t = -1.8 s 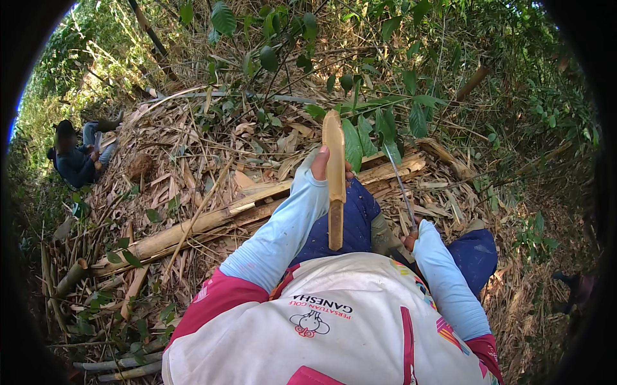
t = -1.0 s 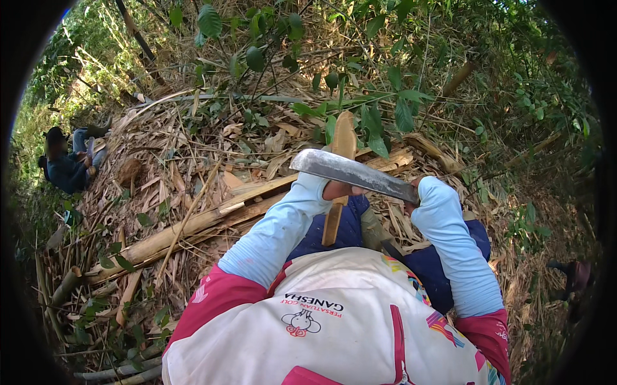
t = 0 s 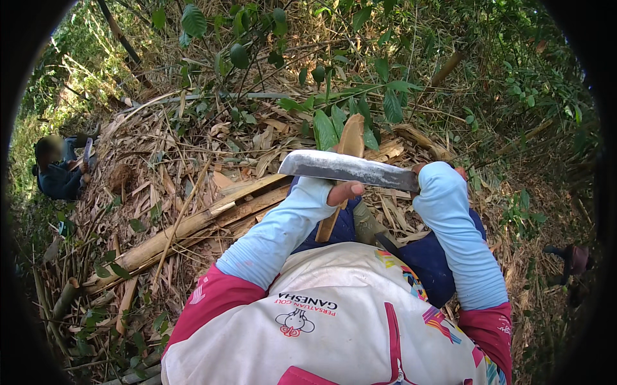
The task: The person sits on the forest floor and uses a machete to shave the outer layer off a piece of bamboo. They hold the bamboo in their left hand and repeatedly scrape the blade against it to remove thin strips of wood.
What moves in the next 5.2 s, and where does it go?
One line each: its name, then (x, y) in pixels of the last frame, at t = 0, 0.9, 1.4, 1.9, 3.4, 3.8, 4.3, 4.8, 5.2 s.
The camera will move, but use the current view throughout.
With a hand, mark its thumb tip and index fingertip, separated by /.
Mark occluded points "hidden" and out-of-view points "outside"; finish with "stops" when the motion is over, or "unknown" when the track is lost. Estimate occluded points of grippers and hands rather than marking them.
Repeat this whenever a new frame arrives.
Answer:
carved bamboo piece: (349, 150) (349, 171) (341, 164) (333, 176) (347, 181) (348, 176) (350, 170) (350, 172) (355, 174)
machete: (362, 171) (368, 159) (362, 158) (358, 174) (365, 170) (363, 164) (367, 163) (365, 166) (369, 170)
left hand: (364, 189)/(356, 167) (370, 164)/(357, 162) (364, 162)/(346, 149) (350, 182)/(338, 155) (367, 178)/(360, 173) (369, 169)/(357, 165) (371, 169)/(355, 153) (372, 170)/(351, 152) (375, 172)/(363, 159)
right hand: (418, 195)/(420, 175) (414, 184)/(416, 170) (409, 187)/(412, 183) (402, 204)/(406, 189) (422, 197)/(421, 187) (413, 196)/(415, 192) (412, 201)/(414, 190) (405, 201)/(406, 188) (408, 205)/(410, 194)

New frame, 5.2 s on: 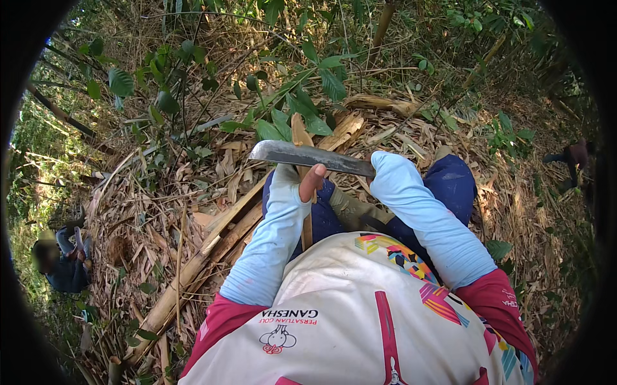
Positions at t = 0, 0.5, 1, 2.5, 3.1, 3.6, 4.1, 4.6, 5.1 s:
carved bamboo piece: (305, 172) (311, 175) (324, 153) (312, 165) (303, 138) (269, 180) (279, 178) (282, 177) (254, 190)
machete: (324, 160) (320, 159) (303, 172) (342, 144) (328, 148) (391, 94) (381, 94) (382, 98) (378, 110)
left hand: (322, 164)/(310, 153) (323, 169)/(321, 157) (330, 185)/(334, 169) (329, 160)/(323, 148) (320, 152)/(310, 146) (291, 176)/(269, 160) (266, 159)/(278, 153) (249, 142)/(270, 139) (202, 168)/(243, 152)
right hand: (376, 178)/(374, 166) (378, 171)/(376, 156) (368, 174)/(361, 157) (379, 159)/(376, 150) (366, 159)/(368, 148) (387, 137)/(389, 129) (382, 143)/(385, 124) (383, 135)/(384, 118) (377, 152)/(381, 135)

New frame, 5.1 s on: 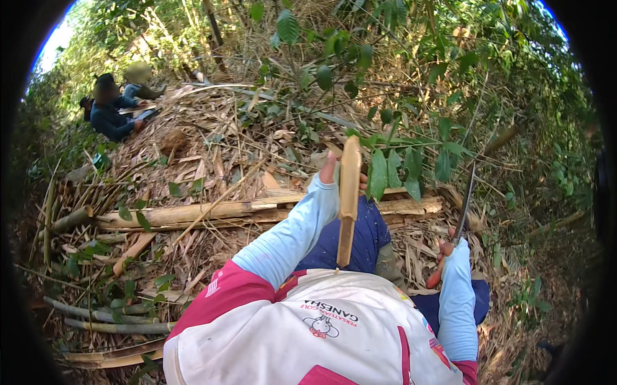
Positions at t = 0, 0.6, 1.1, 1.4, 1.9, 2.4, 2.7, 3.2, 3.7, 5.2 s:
carved bamboo piece: (348, 197) (347, 199) (360, 202) (380, 209) (397, 223) (419, 208) (423, 210) (397, 211) (377, 206) (421, 212)
machete: (464, 212) (452, 212) (446, 213) (431, 216) (424, 235) (424, 242) (424, 245) (413, 223) (469, 219) (413, 234)
left hand: (327, 149)/(360, 164) (320, 151)/(353, 159) (375, 186)/(368, 169) (399, 206)/(396, 188) (410, 237)/(416, 215) (420, 233)/(417, 224) (423, 237)/(420, 229) (412, 215)/(406, 202) (393, 204)/(388, 186) (414, 238)/(419, 222)
right hand: (441, 241)/(451, 231) (432, 246)/(442, 232) (435, 247)/(446, 233) (440, 253)/(449, 245) (448, 271)/(457, 254) (443, 276)/(450, 263) (445, 282)/(452, 266) (434, 267)/(439, 260) (447, 242)/(454, 238) (440, 264)/(446, 251)

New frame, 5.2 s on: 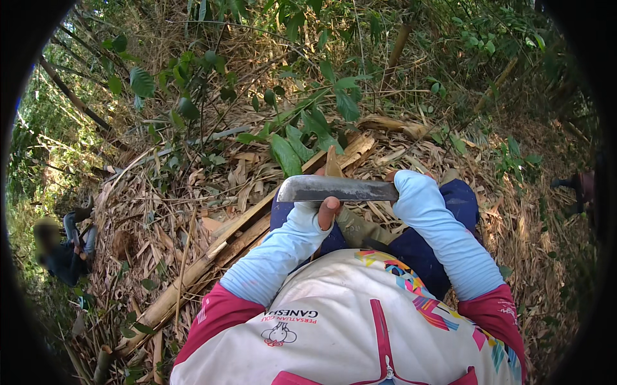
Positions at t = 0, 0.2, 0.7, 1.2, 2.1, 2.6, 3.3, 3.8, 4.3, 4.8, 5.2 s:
carved bamboo piece: (332, 171) (330, 165) (323, 159) (320, 187) (322, 177) (310, 181) (310, 195) (321, 171) (306, 190) (308, 190) (325, 190)
machete: (349, 190) (346, 183) (339, 178) (337, 177) (344, 163) (389, 109) (345, 185) (347, 190) (332, 180) (331, 180) (339, 178)
left hand: (337, 203)/(340, 179) (337, 192)/(335, 179) (335, 177)/(327, 175) (328, 187)/(328, 173) (334, 165)/(331, 163) (324, 166)/(313, 159) (315, 194)/(318, 169) (332, 194)/(326, 183) (319, 176)/(310, 171) (311, 176)/(311, 168) (324, 181)/(330, 170)
right hand: (395, 198)/(392, 183) (390, 195)/(390, 182) (382, 195)/(381, 186) (382, 198)/(379, 182) (386, 181)/(392, 176) (397, 159)/(401, 151) (392, 208)/(393, 189) (398, 210)/(396, 195) (386, 203)/(384, 196) (380, 204)/(381, 197) (389, 201)/(392, 192)

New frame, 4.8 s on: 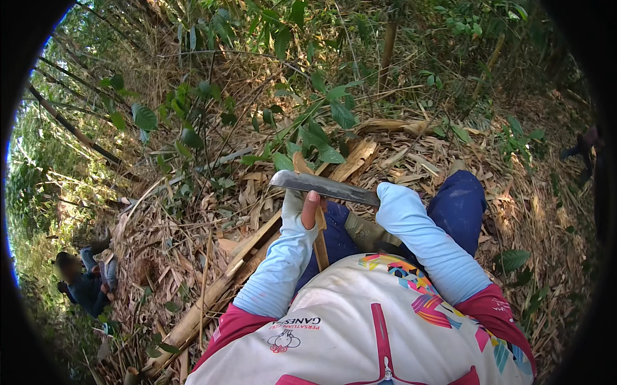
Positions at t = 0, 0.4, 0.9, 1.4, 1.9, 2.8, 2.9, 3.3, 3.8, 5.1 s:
carved bamboo piece: (310, 202) (326, 201) (326, 191) (295, 205) (301, 205) (295, 208) (297, 207) (308, 205) (315, 208) (318, 185)
machete: (334, 190) (341, 186) (344, 177) (388, 130) (379, 147) (362, 154) (362, 157) (324, 175) (307, 196) (306, 209)
left hand: (310, 189)/(312, 180) (322, 192)/(329, 181) (331, 178)/(328, 172) (307, 173)/(294, 170) (303, 193)/(296, 178) (278, 188)/(290, 177) (282, 189)/(291, 178) (318, 187)/(309, 176) (331, 192)/(322, 183) (335, 203)/(329, 197)
right hand: (384, 207)/(384, 199) (392, 202)/(394, 193) (394, 190)/(395, 185) (409, 169)/(411, 166) (380, 190)/(387, 170) (367, 201)/(371, 177) (367, 199)/(369, 173) (372, 186)/(368, 172) (364, 186)/(359, 173) (365, 189)/(362, 182)

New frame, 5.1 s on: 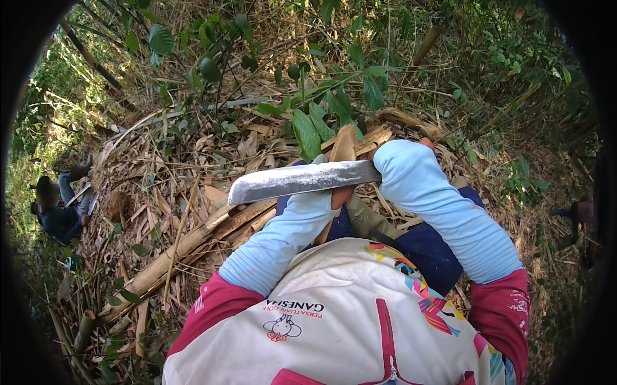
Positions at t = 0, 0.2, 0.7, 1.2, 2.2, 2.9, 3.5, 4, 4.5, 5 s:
carved bamboo piece: (342, 156) (341, 159) (345, 167) (343, 163) (347, 169) (346, 170) (344, 161) (335, 151) (343, 161) (334, 151)
machete: (320, 177) (319, 180) (327, 193) (342, 183) (321, 194) (318, 199) (319, 185) (310, 168) (316, 186) (316, 174)
left hand: (356, 180)/(350, 172) (355, 190)/(348, 159) (328, 174)/(349, 158) (348, 180)/(349, 169) (357, 201)/(348, 167) (371, 209)/(353, 163) (370, 196)/(358, 175) (362, 182)/(348, 173) (367, 197)/(354, 169) (367, 179)/(352, 172)
right hand: (388, 175)/(387, 167) (387, 178)/(386, 171) (394, 185)/(390, 171) (405, 175)/(399, 162) (386, 189)/(384, 179) (383, 195)/(385, 189) (384, 188)/(388, 186) (371, 176)/(381, 175) (390, 186)/(389, 179) (381, 175)/(381, 163)

